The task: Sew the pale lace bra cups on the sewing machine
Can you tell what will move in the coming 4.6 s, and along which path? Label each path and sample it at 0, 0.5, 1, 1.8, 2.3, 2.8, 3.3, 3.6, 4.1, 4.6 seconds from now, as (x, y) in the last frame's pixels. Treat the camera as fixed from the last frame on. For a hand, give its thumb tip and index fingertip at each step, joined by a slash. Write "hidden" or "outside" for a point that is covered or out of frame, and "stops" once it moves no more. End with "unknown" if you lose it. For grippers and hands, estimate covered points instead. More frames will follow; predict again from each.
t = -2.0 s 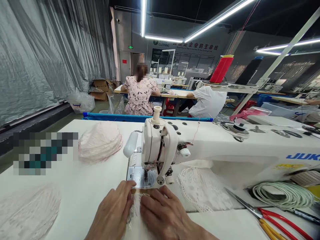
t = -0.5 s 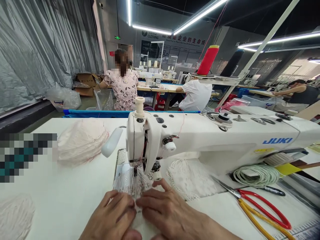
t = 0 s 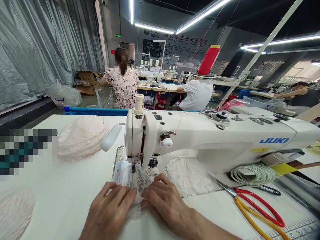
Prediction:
pale lace bra cup: (137, 195) (137, 194) (135, 196) (131, 172) (129, 166) (130, 169) (125, 161) (106, 189) outside hidden
left hand: (126, 197)/(136, 194) (130, 211)/(136, 211) (126, 212)/(134, 215) (133, 185)/(136, 183) (132, 182)/(137, 176) (129, 188)/(135, 183) (131, 177)/(133, 167) (118, 217)/(118, 207) (97, 219)/(97, 217) unknown
right hand: (146, 198)/(146, 205) (148, 210)/(147, 220) (143, 219)/(143, 222) (135, 213)/(137, 175) (141, 213)/(138, 179) (141, 209)/(139, 184) (141, 193)/(141, 176) (141, 210)/(145, 198) (112, 230)/(113, 224) unknown

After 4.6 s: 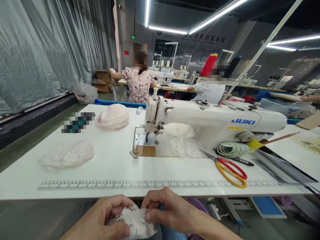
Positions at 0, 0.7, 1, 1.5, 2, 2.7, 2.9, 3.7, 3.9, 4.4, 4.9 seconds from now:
pale lace bra cup: (135, 223) outside outside outside outside outside outside outside outside outside outside
left hand: (134, 226)/(136, 215) outside outside outside outside outside outside outside (136, 239)/outside outside outside
right hand: (143, 221)/(144, 218) outside outside outside outside outside outside outside outside outside outside

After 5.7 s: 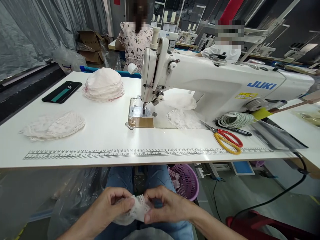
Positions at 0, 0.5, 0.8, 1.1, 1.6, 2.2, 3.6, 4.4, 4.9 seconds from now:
pale lace bra cup: (134, 211) (136, 212) (136, 208) (134, 205) (129, 205) (127, 205) (131, 133) (143, 125) (142, 111)
left hand: (137, 197)/(135, 209) (141, 200)/(136, 212) (139, 212)/(135, 209) (138, 203)/(134, 207) (137, 197)/(131, 206) (138, 196)/(132, 204) (146, 119)/(141, 124) (141, 121)/(143, 124) unknown
right hand: (143, 222)/(148, 215) (143, 224)/(146, 212) (139, 207)/(144, 206) (137, 203)/(144, 202) (137, 202)/(138, 194) (139, 198)/(139, 205) (156, 123)/(151, 123) (150, 123)/(147, 123) (150, 122)/(147, 117)

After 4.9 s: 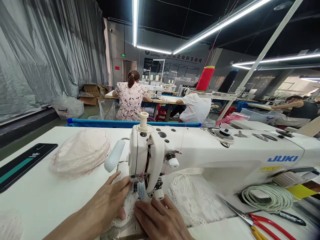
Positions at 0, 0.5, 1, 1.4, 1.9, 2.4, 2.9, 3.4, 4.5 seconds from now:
pale lace bra cup: (127, 203) (127, 200) (125, 191) (124, 191) (125, 188) (124, 181) (130, 230) (129, 212) (127, 203)
right hand: outside/(137, 211) outside/(138, 214) outside/(137, 213) outside/(137, 214) outside/(137, 212) outside/(136, 209) outside/(141, 220) (142, 233)/(142, 202) outside/(139, 226)

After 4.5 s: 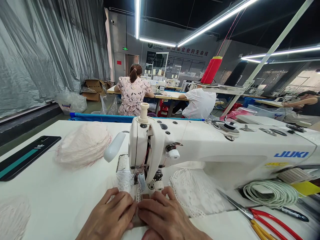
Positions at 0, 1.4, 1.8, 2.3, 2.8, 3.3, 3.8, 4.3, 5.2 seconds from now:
pale lace bra cup: (128, 193) (123, 175) (121, 210) outside hidden hidden hidden hidden hidden
left hand: (136, 210)/(140, 205) (129, 196)/(134, 189) (120, 199)/(129, 195) outside unknown
right hand: outside/(139, 214) (140, 231)/(139, 198) (143, 214)/(138, 202) outside unknown

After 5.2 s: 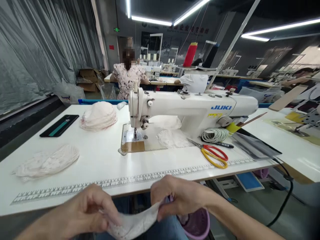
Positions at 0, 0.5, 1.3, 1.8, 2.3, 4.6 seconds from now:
pale lace bra cup: (134, 223) (116, 158) (128, 148) (126, 151) (129, 150) (118, 142)
left hand: (112, 217)/(114, 219) (103, 171)/(107, 172) (126, 144)/(133, 143) (128, 145)/(130, 144) (133, 147)/(129, 147) (132, 150)/(135, 148)
right hand: (157, 221)/(155, 221) (142, 151)/(138, 153) (140, 143)/(140, 146) (136, 150)/(139, 149) (140, 149)/(137, 143) (144, 145)/(135, 137)

